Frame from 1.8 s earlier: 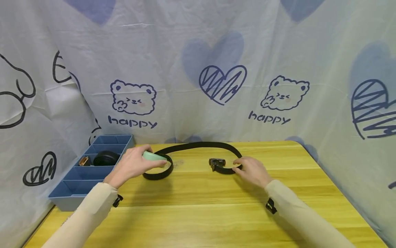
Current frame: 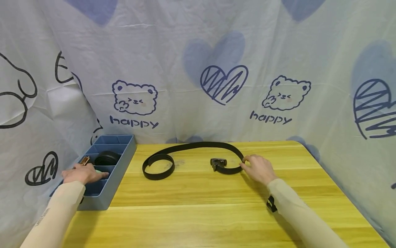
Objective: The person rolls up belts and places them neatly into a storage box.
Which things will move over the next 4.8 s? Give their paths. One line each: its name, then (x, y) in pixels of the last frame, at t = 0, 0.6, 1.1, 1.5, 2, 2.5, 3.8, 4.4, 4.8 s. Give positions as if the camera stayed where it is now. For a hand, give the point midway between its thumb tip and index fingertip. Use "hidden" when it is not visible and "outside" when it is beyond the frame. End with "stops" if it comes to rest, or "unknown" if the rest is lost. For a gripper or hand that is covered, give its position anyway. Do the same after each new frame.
black belt with dark buckle: (192, 145) (191, 146) (191, 145) (193, 145) (194, 146) (197, 145) (204, 143) stops
left hand: (103, 169) (105, 163) (114, 163) (133, 162) (161, 168) (171, 166) (179, 180) (186, 179) (193, 189)
right hand: (238, 161) (235, 161) (223, 166) (213, 166) (217, 164) (223, 165) (262, 174) (252, 166) (221, 174)

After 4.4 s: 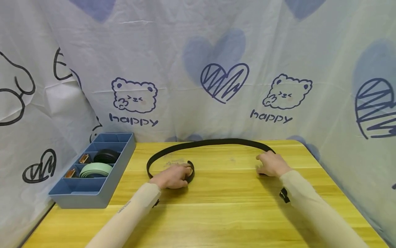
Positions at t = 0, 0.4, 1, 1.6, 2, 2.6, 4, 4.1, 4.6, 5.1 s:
left hand: (186, 178) (192, 188) (204, 189) (207, 185) stops
right hand: (252, 165) (220, 173) (207, 183) (207, 178) (208, 182) (210, 185) (210, 184) (209, 184) (209, 181) (209, 180)

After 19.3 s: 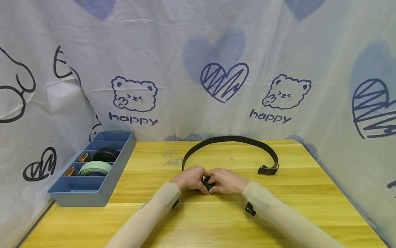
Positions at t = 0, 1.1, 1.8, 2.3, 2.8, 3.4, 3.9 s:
left hand: (209, 186) (208, 187) (207, 188) (207, 186) (209, 181) (207, 184) (203, 173)
right hand: (206, 187) (207, 189) (206, 188) (206, 187) (206, 187) (206, 180) (205, 175)

